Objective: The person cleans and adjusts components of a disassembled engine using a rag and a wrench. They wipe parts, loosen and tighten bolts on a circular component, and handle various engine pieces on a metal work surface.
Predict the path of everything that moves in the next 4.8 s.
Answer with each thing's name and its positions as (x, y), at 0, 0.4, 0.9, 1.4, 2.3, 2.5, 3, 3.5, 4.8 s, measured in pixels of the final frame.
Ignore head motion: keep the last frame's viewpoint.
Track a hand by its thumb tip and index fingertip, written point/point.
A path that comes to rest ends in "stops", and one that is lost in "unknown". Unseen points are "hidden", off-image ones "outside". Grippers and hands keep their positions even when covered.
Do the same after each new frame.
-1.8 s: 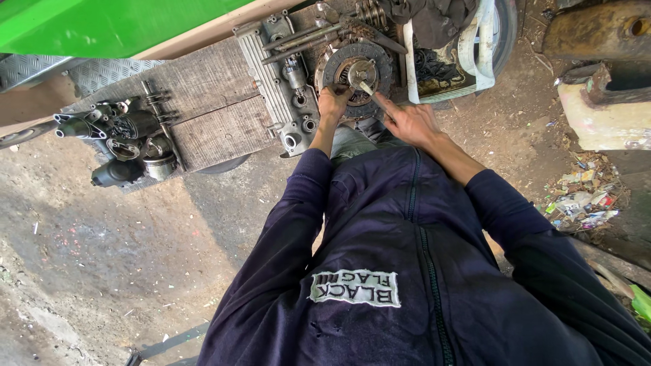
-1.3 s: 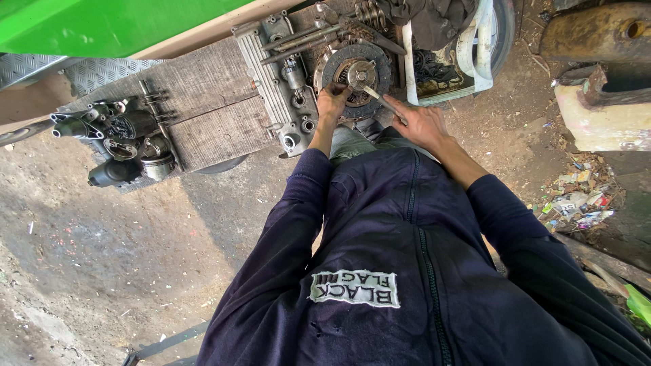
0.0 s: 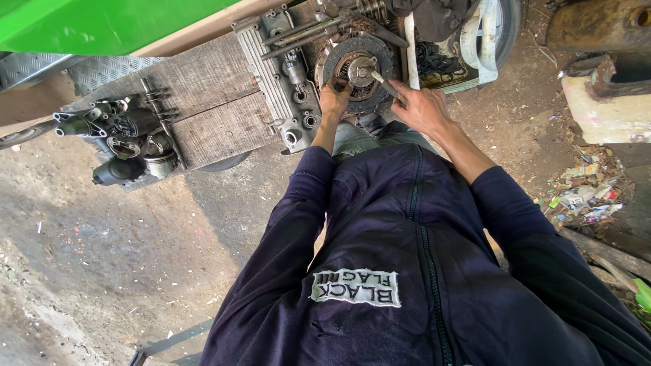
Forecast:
small cleaning brush: (389, 88) (386, 82) (381, 90) (376, 84) (378, 87) (384, 82) (388, 89) (390, 98) (416, 91)
left hand: (350, 85)/(345, 86) (349, 86)/(343, 86) (351, 87)/(345, 86) (349, 86)/(347, 84) (346, 87)/(343, 86) (346, 87)/(343, 85) (346, 86)/(343, 85) (347, 88)/(343, 87) (380, 78)/(347, 63)
right hand: (394, 104)/(390, 77) (389, 98)/(390, 72) (387, 110)/(386, 82) (382, 102)/(379, 73) (384, 103)/(382, 75) (388, 99)/(390, 70) (394, 107)/(393, 82) (394, 112)/(393, 90) (421, 104)/(421, 87)

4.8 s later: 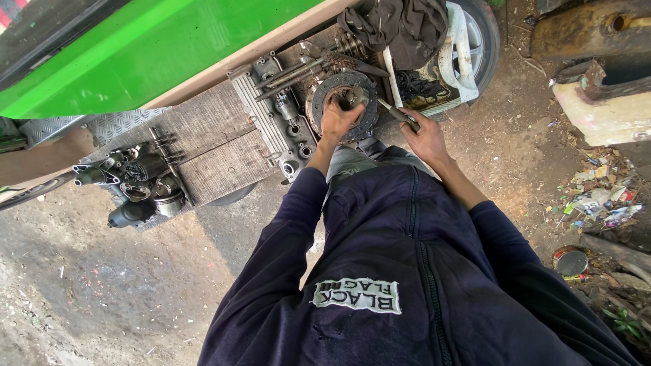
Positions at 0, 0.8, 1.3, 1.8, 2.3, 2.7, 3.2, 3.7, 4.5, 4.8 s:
small cleaning brush: (397, 114) (371, 110) (349, 105) (351, 106) (358, 89) (355, 107) (360, 104) (362, 96) (358, 111) (358, 106)
round metal gear pulley: (352, 99) (342, 98) (338, 102) (339, 103) (340, 102) (339, 102) (341, 100) (342, 99) (341, 99) (340, 105)
left hand: (364, 105)/(333, 94) (350, 119)/(318, 98) (348, 115)/(325, 89) stops
right hand: (402, 125)/(401, 109) (378, 126)/(375, 104) (354, 116)/(350, 97) (357, 116)/(354, 99) (362, 96)/(359, 86) (364, 115)/(358, 101) (367, 116)/(360, 102) (370, 112)/(367, 95) (358, 118)/(356, 106) (360, 114)/(361, 103)

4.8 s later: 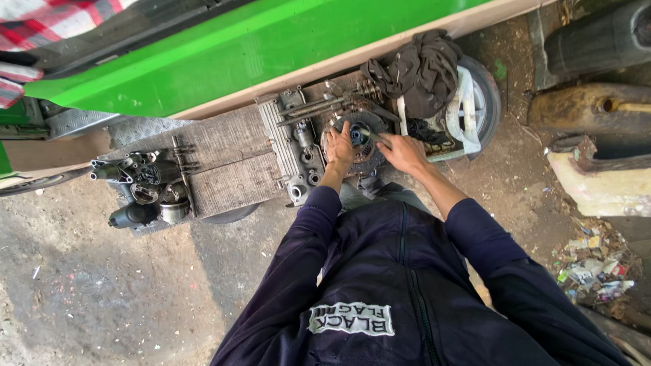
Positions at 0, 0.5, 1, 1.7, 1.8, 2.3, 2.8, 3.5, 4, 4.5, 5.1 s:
small cleaning brush: (376, 138) (379, 144) (376, 145) (373, 151) (372, 146) (370, 144) (374, 136) (376, 136) (374, 140) (375, 142) (380, 144)

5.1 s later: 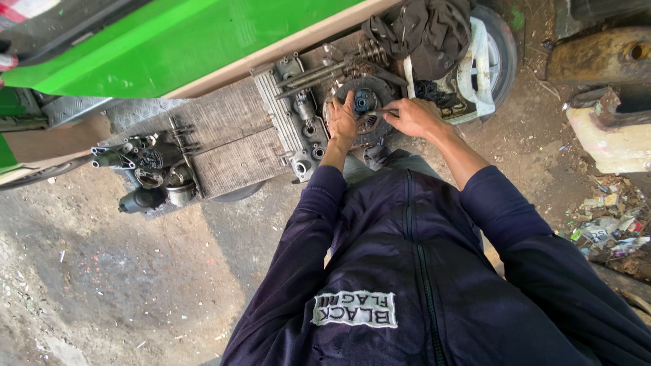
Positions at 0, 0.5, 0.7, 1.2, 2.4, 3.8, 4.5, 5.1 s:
small cleaning brush: (384, 112) (384, 105) (388, 107) (384, 109) (377, 107) (382, 106) (418, 107) (391, 102)
left hand: (364, 116)/(351, 87) (368, 114)/(356, 86) (369, 117)/(354, 85) (366, 112)/(353, 85) (364, 113)/(357, 91) (371, 113)/(355, 84) (376, 110)/(360, 79) (349, 89)/(343, 107)
right hand: (384, 119)/(384, 112) (386, 110)/(388, 102) (391, 111)/(390, 99) (387, 113)/(388, 106) (377, 110)/(380, 107) (380, 109)/(389, 108) (421, 113)/(426, 114) (395, 112)/(400, 104)

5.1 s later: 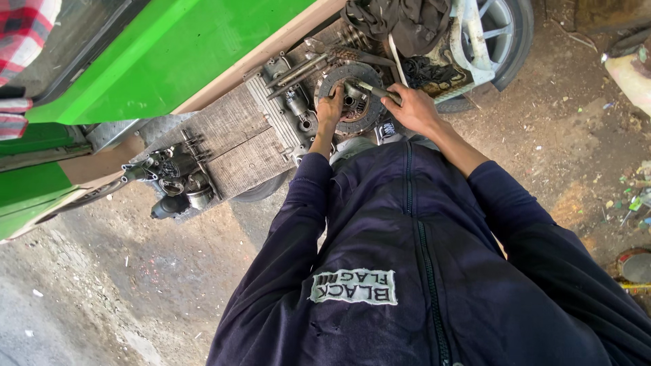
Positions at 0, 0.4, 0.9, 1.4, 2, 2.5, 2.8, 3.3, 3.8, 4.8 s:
small cleaning brush: (378, 91) (371, 98) (375, 103) (373, 102) (374, 104) (371, 102) (368, 100) (364, 95) (369, 85) (372, 97)
left hand: (342, 83)/(340, 102) (346, 95)/(344, 97) (346, 106)/(324, 95) (348, 102)/(321, 98) (350, 100)/(317, 97) (351, 100)/(326, 95) stops
right hand: (382, 101)/(390, 92) (376, 106)/(382, 99) (378, 112)/(382, 99) (378, 111)/(382, 99) (382, 113)/(386, 102) (376, 110)/(377, 96) (374, 109)/(377, 99) (371, 104)/(375, 94) (377, 96)/(382, 86) (380, 107)/(383, 96)

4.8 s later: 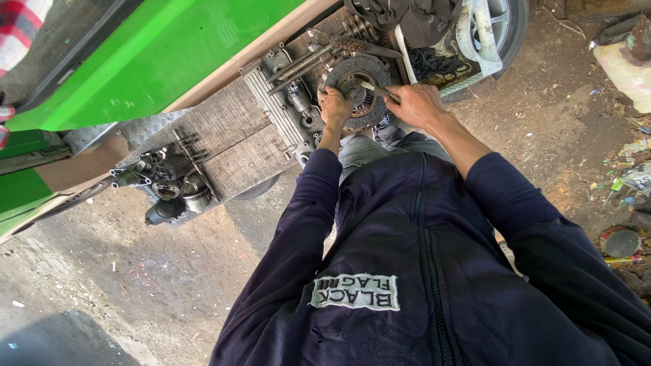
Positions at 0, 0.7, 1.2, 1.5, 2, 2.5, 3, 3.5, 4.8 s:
small cleaning brush: (379, 90) (380, 108) (374, 84) (369, 93) (374, 85) (381, 114) (368, 120) (385, 115) (388, 104)
left hand: (355, 93)/(327, 87) (354, 94)/(322, 84) (358, 94)/(321, 90) (356, 98)/(319, 90) (357, 95)/(318, 81) (346, 97)/(324, 59) (347, 98)/(329, 48) (349, 97)/(316, 57) (347, 97)/(314, 64)
right hand: (388, 101)/(390, 89) (387, 116)/(387, 103) (382, 95)/(383, 82) (380, 102)/(378, 93) (383, 96)/(383, 86) (385, 127)/(387, 113) (375, 137)/(377, 118) (389, 127)/(393, 111) (390, 118)/(396, 102)

